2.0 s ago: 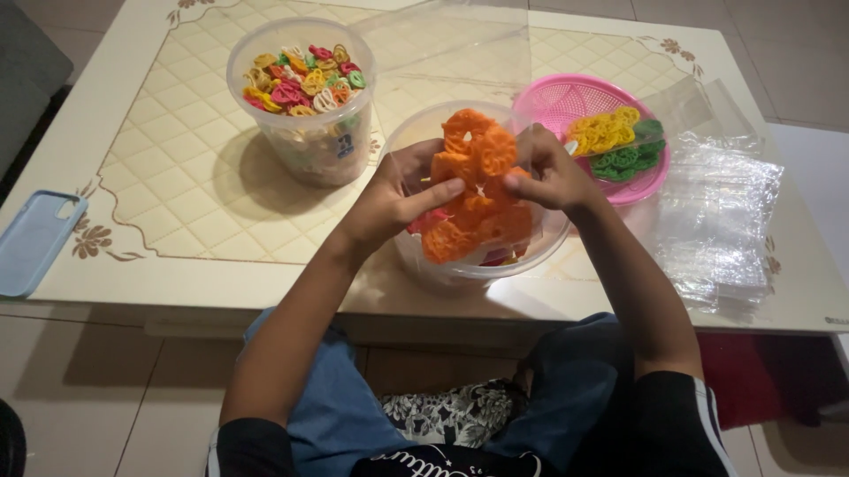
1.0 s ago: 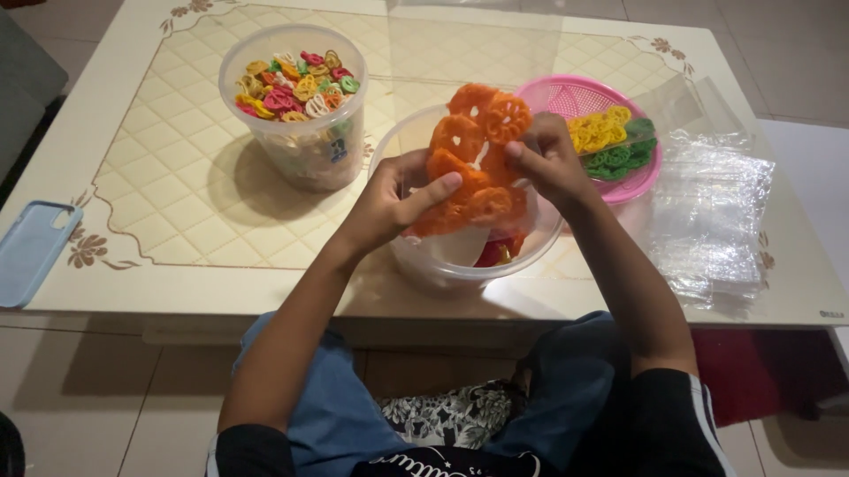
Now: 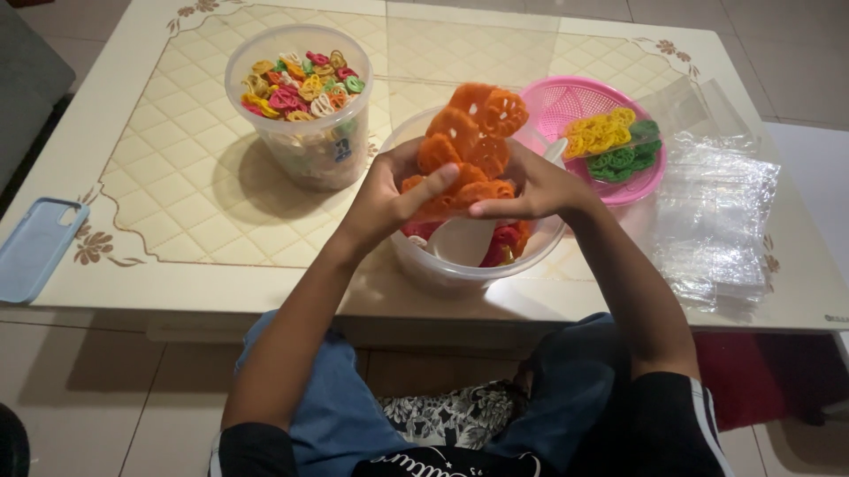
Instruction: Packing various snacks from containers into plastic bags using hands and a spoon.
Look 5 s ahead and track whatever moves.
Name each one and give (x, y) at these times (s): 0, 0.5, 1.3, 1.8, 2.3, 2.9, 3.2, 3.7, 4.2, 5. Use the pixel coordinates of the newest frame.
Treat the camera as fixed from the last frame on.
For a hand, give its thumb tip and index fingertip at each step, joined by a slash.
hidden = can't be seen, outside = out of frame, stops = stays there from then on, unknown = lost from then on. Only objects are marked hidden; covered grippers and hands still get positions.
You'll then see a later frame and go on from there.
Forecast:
clear zip bag of orange crackers: (471, 125) (450, 112) (462, 124) (467, 139) (494, 164) (480, 159) (480, 162) (486, 169) (501, 168) (473, 140)
left hand: (465, 172)/(470, 155) (457, 157)/(460, 147) (461, 182)/(475, 169) (466, 213)/(457, 221) (491, 239)/(466, 229) (487, 234)/(459, 234) (485, 233)/(437, 242) (491, 246)/(450, 241) (483, 230)/(472, 210) (472, 189)/(472, 175)
right hand: (463, 215)/(439, 159) (470, 197)/(481, 195) (474, 187)/(504, 192) (487, 205)/(535, 213) (491, 213)/(509, 224) (486, 209)/(493, 225) (502, 220)/(496, 233) (511, 220)/(497, 227) (497, 224)/(503, 220) (486, 162)/(508, 196)

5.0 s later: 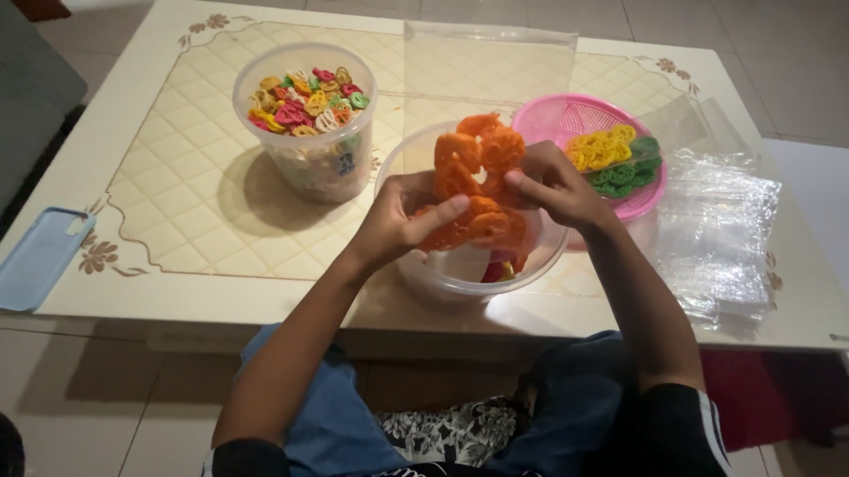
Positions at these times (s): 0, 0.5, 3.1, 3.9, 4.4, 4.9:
clear zip bag of orange crackers: (480, 154) (478, 160) (468, 184) (470, 180) (468, 180) (485, 174)
left hand: (479, 201)/(479, 188) (476, 188)/(478, 183) (451, 230)/(443, 203) (456, 227)/(451, 189) (450, 225)/(448, 199) (486, 200)/(471, 197)

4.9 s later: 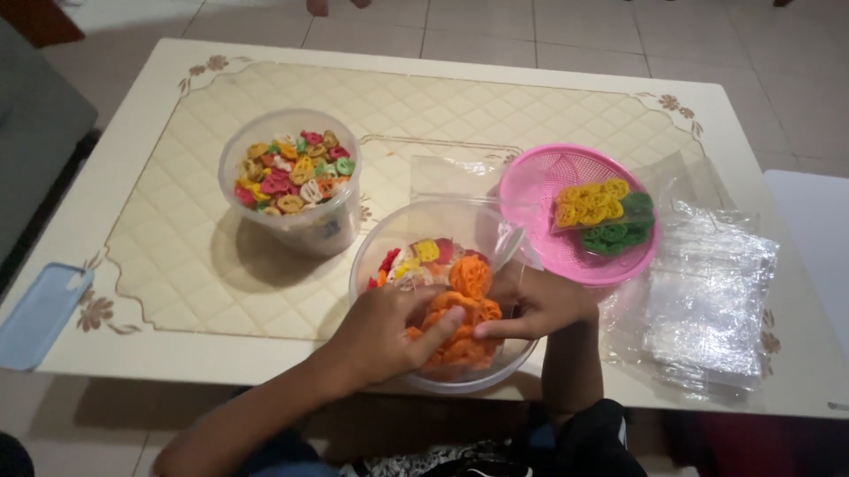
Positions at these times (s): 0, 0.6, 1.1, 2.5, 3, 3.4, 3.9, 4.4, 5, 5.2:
clear zip bag of orange crackers: (464, 281) (454, 237) (474, 233) (481, 246) (499, 255) (510, 258) (477, 220) (470, 247) stops
left hand: (463, 312)/(452, 295) (459, 266)/(462, 252) (462, 287)/(467, 254) (469, 286)/(455, 285) (456, 287)/(438, 256) (468, 307)/(465, 271) (455, 275)/(445, 249) (456, 288)/(447, 287) (462, 290)/(439, 300) (463, 286)/(439, 298)
right hand: (463, 327)/(500, 326) (469, 258)/(466, 250) (473, 283)/(466, 224) (487, 268)/(469, 230) (482, 282)/(483, 239) (480, 281)/(494, 235) (475, 263)/(488, 237) (476, 286)/(498, 293) (484, 283)/(504, 302) (493, 276)/(508, 298)

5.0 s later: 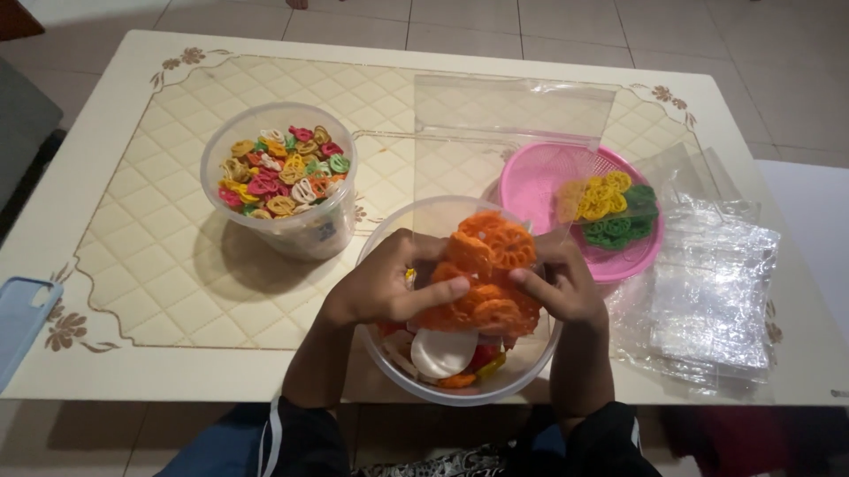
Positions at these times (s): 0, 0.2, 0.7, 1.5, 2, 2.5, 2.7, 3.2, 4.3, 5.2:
left hand: (483, 284)/(456, 296) (483, 280)/(455, 294) (501, 270)/(462, 280) (490, 273)/(452, 265) (490, 266)/(446, 271) (478, 267)/(439, 273) (469, 264)/(445, 264) (463, 269)/(437, 270) (469, 268)/(448, 270) (479, 253)/(457, 256)
right hand: (497, 276)/(517, 295) (505, 268)/(521, 291) (512, 260)/(517, 289) (520, 258)/(521, 287) (515, 252)/(518, 287) (508, 254)/(511, 282) (507, 256)/(509, 279) (506, 258)/(517, 280) (505, 273)/(498, 293) (487, 255)/(521, 297)

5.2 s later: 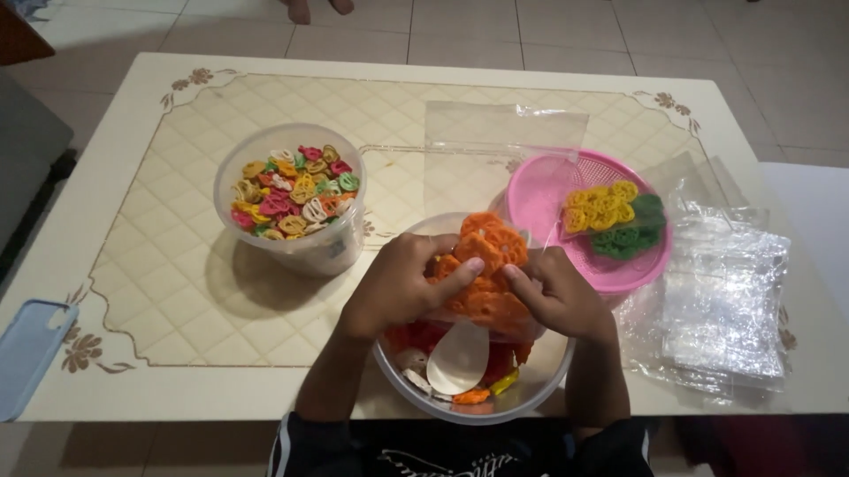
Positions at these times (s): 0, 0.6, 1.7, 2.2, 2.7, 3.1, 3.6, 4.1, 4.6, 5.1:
clear zip bag of orange crackers: (491, 238) (489, 243) (478, 241) (467, 233) (473, 236) (457, 248) (431, 215) (473, 248) (505, 256) (500, 254)
left hand: (486, 265)/(465, 267) (484, 270)/(465, 268) (479, 289)/(485, 249) (469, 281)/(474, 249) (440, 278)/(471, 211) (428, 255)/(453, 200) (343, 246)/(393, 185) (372, 245)/(417, 196) (397, 241)/(448, 210) (394, 239)/(449, 208)
right hand: (494, 266)/(528, 305) (496, 272)/(521, 304) (503, 274)/(504, 281) (498, 276)/(509, 293) (479, 331)/(524, 323) (533, 282)/(526, 292) (513, 267)/(511, 298) (586, 253)/(574, 266) (630, 292)/(594, 258) (613, 304)/(598, 283)

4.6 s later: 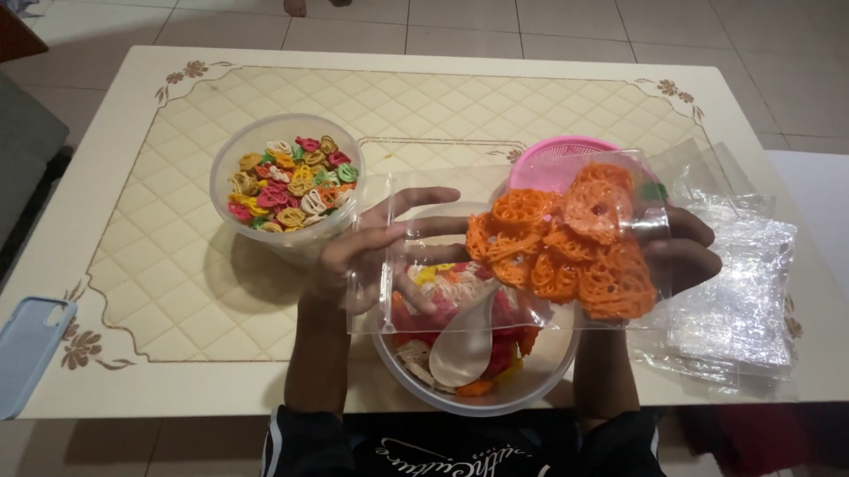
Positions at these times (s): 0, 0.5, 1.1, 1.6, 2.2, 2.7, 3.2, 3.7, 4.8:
clear zip bag of orange crackers: (511, 244) (506, 242) (500, 244) (497, 243) (485, 246) (489, 266) (495, 277) (482, 267) (468, 235)
left hand: (398, 229)/(451, 197) (396, 227)/(452, 195) (389, 225)/(451, 198) (339, 223)/(451, 196) (345, 257)/(445, 174) (359, 265)/(465, 193) (352, 214)/(479, 211) (320, 223)/(462, 191) (463, 292)/(460, 180)
right hand: (641, 280)/(602, 245) (622, 293)/(606, 272) (627, 272)/(630, 274) (591, 254)/(631, 265) (615, 256)/(642, 271) (626, 256)/(664, 273) (591, 309)/(605, 278) (541, 297)/(555, 275) (500, 339)/(510, 276)

